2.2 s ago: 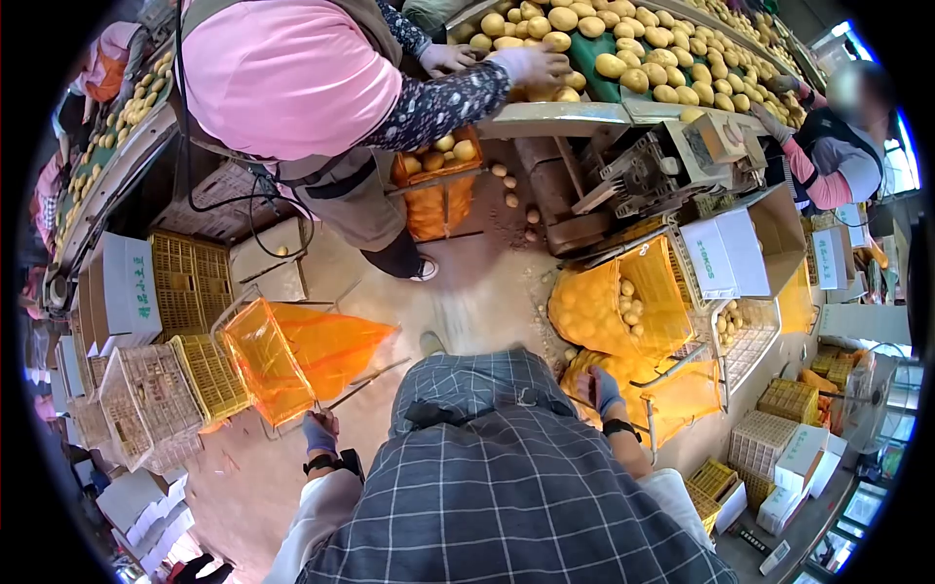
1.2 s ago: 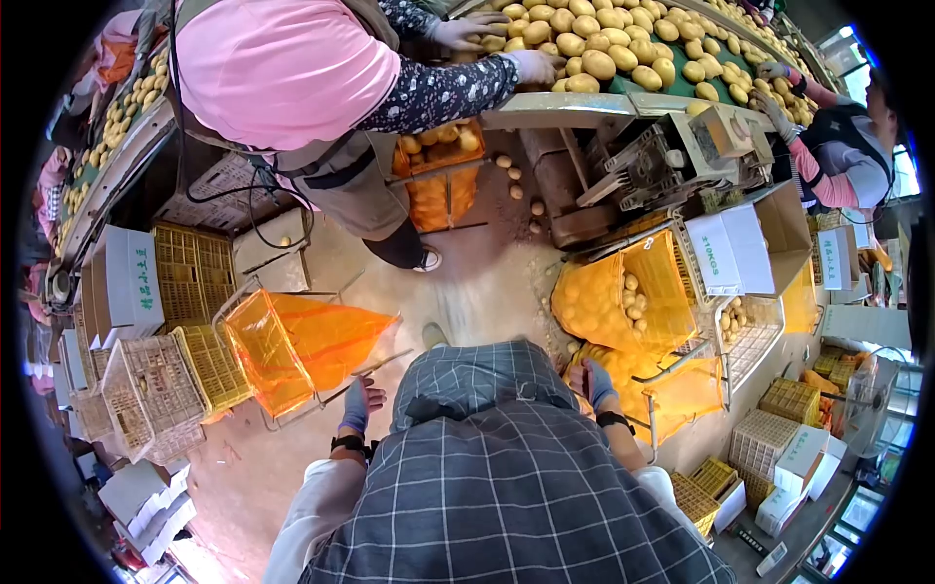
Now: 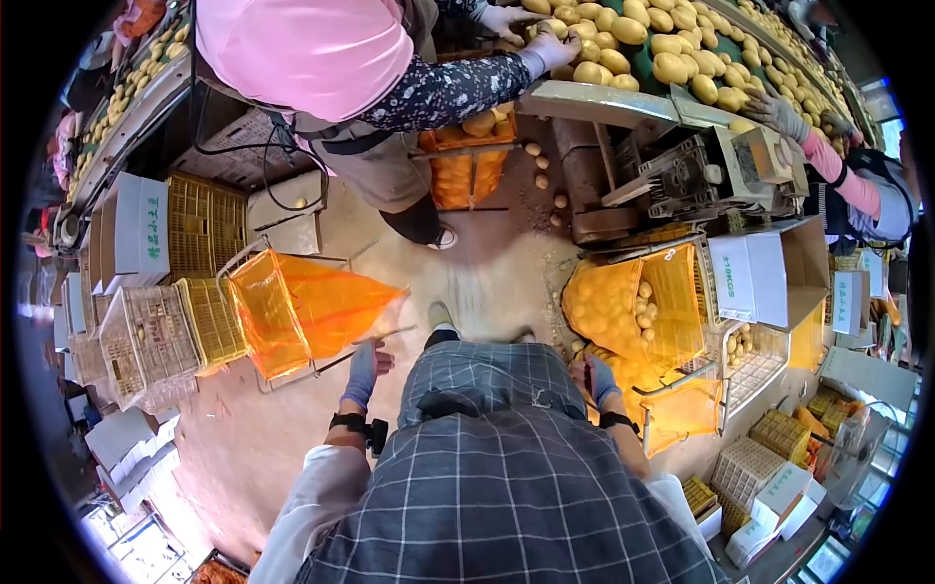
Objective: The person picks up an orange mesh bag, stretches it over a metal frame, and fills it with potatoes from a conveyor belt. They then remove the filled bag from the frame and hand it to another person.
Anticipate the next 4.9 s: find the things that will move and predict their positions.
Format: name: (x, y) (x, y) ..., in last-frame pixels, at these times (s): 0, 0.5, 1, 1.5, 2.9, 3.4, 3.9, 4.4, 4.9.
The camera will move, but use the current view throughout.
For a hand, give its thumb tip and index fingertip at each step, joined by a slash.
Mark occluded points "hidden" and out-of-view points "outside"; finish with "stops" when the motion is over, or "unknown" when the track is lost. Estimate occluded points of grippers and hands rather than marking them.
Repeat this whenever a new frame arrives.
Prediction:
metal bag frame: (470, 150) (470, 150) (470, 150) (470, 150) (452, 182) (484, 292) (518, 468) (524, 500) (376, 527)
orange mesh bag of potatoes: (469, 153) (469, 153) (469, 153) (469, 153) (457, 141) (477, 216) (506, 385) (497, 422) (388, 445)
left hand: (371, 337)/(384, 344) (442, 238)/(440, 248) (388, 282)/(390, 286) (395, 275)/(399, 281) (459, 68)/(454, 70) (474, 153)/(461, 151) (483, 354)/(466, 349) (439, 437)/(435, 429) (383, 496)/(395, 495)
right hand: (585, 354)/(586, 361) (585, 337)/(579, 336) (552, 316)/(546, 317) (509, 256)/(505, 255) (470, 176)/(463, 180) (506, 272)/(506, 288) (544, 428)/(549, 442) (548, 444)/(553, 454) (380, 426)/(363, 390)

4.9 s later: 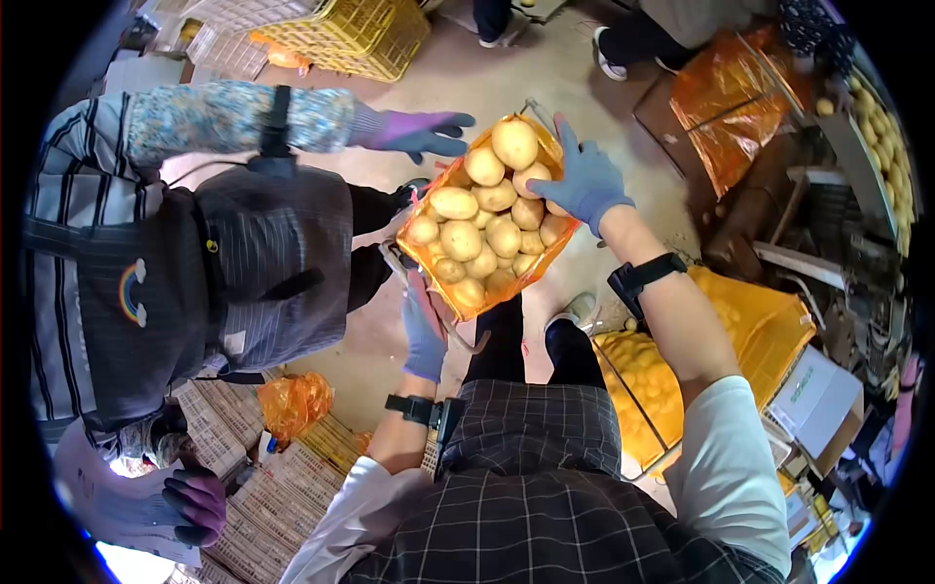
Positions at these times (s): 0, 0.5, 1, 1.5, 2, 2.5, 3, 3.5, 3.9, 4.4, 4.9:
metal bag frame: (416, 292) (430, 255) (576, 264) (576, 264) (547, 114) (573, 118) (536, 199) (526, 233) (540, 269) (531, 283) (488, 272)
orange mesh bag of potatoes: (489, 216) (479, 192) (502, 187) stops
potato: (514, 143) (463, 138) (449, 142) hidden hidden hidden hidden hidden hidden hidden hidden
left hand: (414, 272)/(428, 285) (416, 257)/(421, 268) (474, 314)/(485, 300) (472, 293)/(483, 304) (449, 333)/(438, 312) (456, 324)/(446, 350) (452, 321)/(446, 347) (443, 318)/(450, 330) (433, 221)/(423, 226) (388, 388)/(386, 384) (515, 530)/(526, 530)
right hand: (539, 175)/(559, 123) (478, 175)/(471, 134) (460, 154)/(451, 130) unknown

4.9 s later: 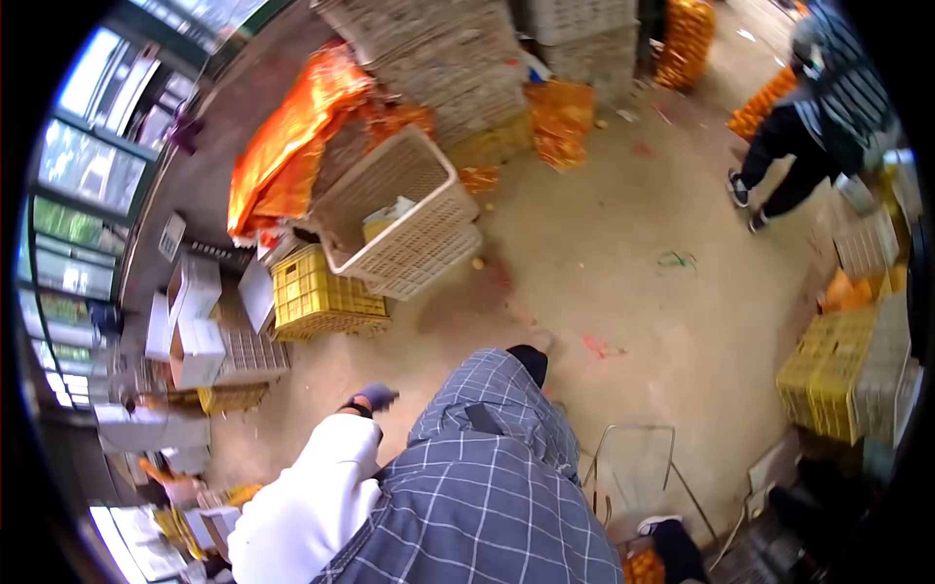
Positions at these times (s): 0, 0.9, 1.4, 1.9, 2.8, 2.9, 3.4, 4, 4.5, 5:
orange mesh bag: (299, 139) (295, 113) (239, 136) (306, 118) (620, 398) (613, 394) (746, 420) (726, 528) (726, 529) (710, 539)
left hand: (394, 389)/(389, 398) (322, 84)/(321, 89) (178, 140)/(185, 134) (395, 137)/(408, 139) (445, 251)/(441, 246) (424, 256)/(418, 251) (707, 445)/(710, 437) (687, 539)/(684, 549) (726, 501)/(725, 507) (729, 526)/(728, 519)
right hand: (666, 523)/(657, 515) (550, 297)/(532, 289) (565, 322)/(552, 317) (526, 250)/(516, 248) (577, 491)/(588, 490) (567, 461)/(574, 460) (684, 448)/(689, 443) (693, 563)/(723, 556) (667, 565)/(677, 558) (669, 571)/(669, 567)

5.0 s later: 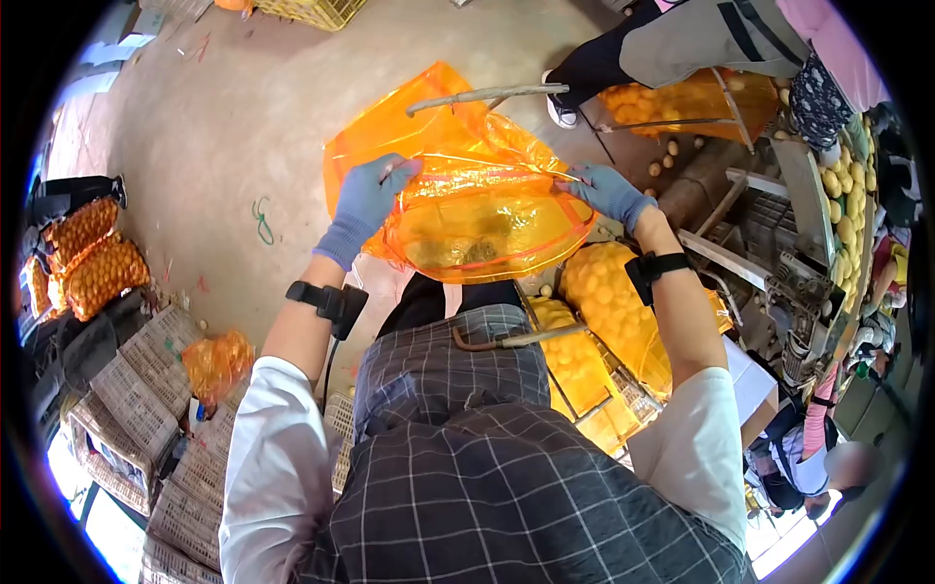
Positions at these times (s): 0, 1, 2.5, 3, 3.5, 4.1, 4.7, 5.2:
metal bag frame: (523, 299) (523, 299) (523, 299) (510, 326) (497, 167) (446, 144) (441, 24) (435, 15)
orange mesh bag: (460, 182) (492, 164) (519, 206) (518, 210) (477, 79) (462, 61) outside outside
left hand: (416, 174)/(409, 177) (433, 126)/(422, 126) (495, 269)/(481, 252) (300, 393)/(299, 387) (261, 210)/(266, 208) (468, 136)/(484, 141) (458, 13)/(459, 22) outside/(443, 23)
right hand: (566, 187)/(562, 180) (558, 106)/(550, 100) (605, 258)/(590, 265) (541, 301)/(531, 300) (503, 170)/(489, 170) (626, 290)/(620, 287) (656, 270)/(651, 270) (590, 304)/(582, 303)

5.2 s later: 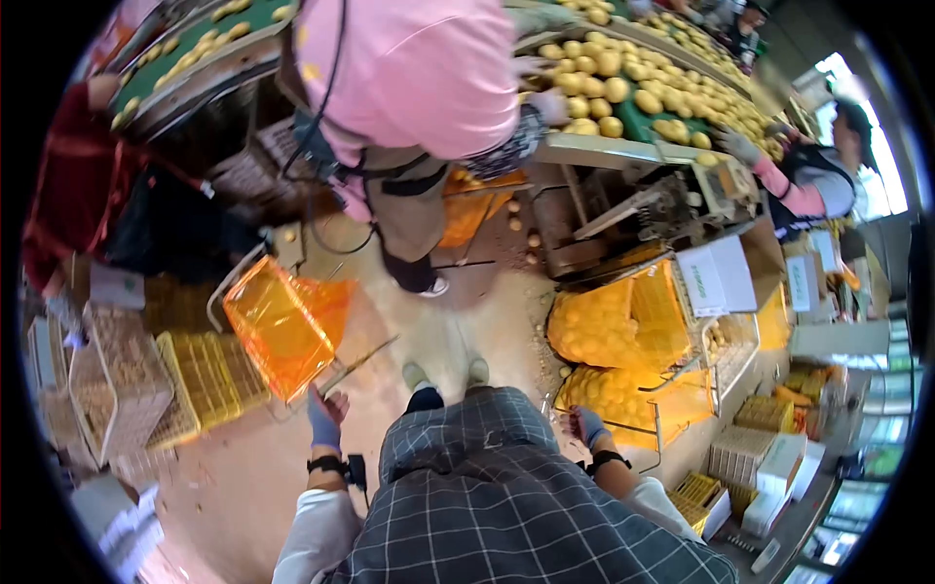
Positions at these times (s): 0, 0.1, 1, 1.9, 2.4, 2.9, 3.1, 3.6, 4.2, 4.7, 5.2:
orange mesh bag: (285, 324) (309, 319) stops
left hand: (310, 385)/(326, 390) (311, 387)/(328, 395) (404, 391)/(405, 395) (425, 312)/(427, 318) (431, 335)/(428, 341) (440, 336)/(435, 342) (441, 331)/(438, 337) (440, 327)/(437, 332) (446, 326)/(443, 333) (443, 331)/(439, 337) (448, 321)/(444, 328)
right hand: (573, 407)/(568, 411) (571, 412)/(566, 415) (749, 368)/(760, 342) (596, 387)/(595, 393) (621, 356)/(614, 359) (621, 376)/(613, 378) (621, 373)/(613, 374) (615, 356)/(609, 359) (615, 361)/(609, 362) (615, 359)/(609, 360) (623, 330)/(615, 330)

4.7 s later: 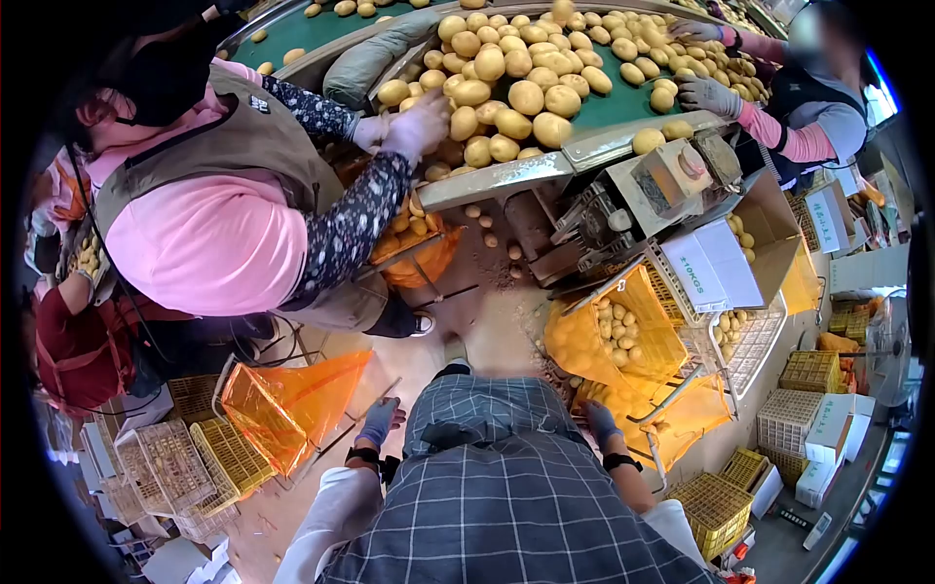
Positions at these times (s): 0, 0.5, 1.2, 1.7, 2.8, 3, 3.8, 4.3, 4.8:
potato: hidden hidden (438, 59) (571, 127) (747, 436) (814, 483) (789, 456) hidden hidden
left hand: (398, 400)/(399, 403) (397, 393)/(398, 397) (350, 446)/(353, 448) (361, 392)/(365, 393) (421, 386)/(420, 387) (413, 386)/(414, 386) (424, 387)/(422, 389) (410, 404)/(409, 406) (413, 409)/(413, 412)
right hand: (583, 401)/(577, 403) (577, 378)/(572, 376) (432, 74)/(438, 62) (579, 108)/(560, 102) (762, 444)/(756, 425) (816, 493)/(826, 484) (786, 454)/(802, 452) (621, 436)/(617, 433) (596, 410)/(594, 403)

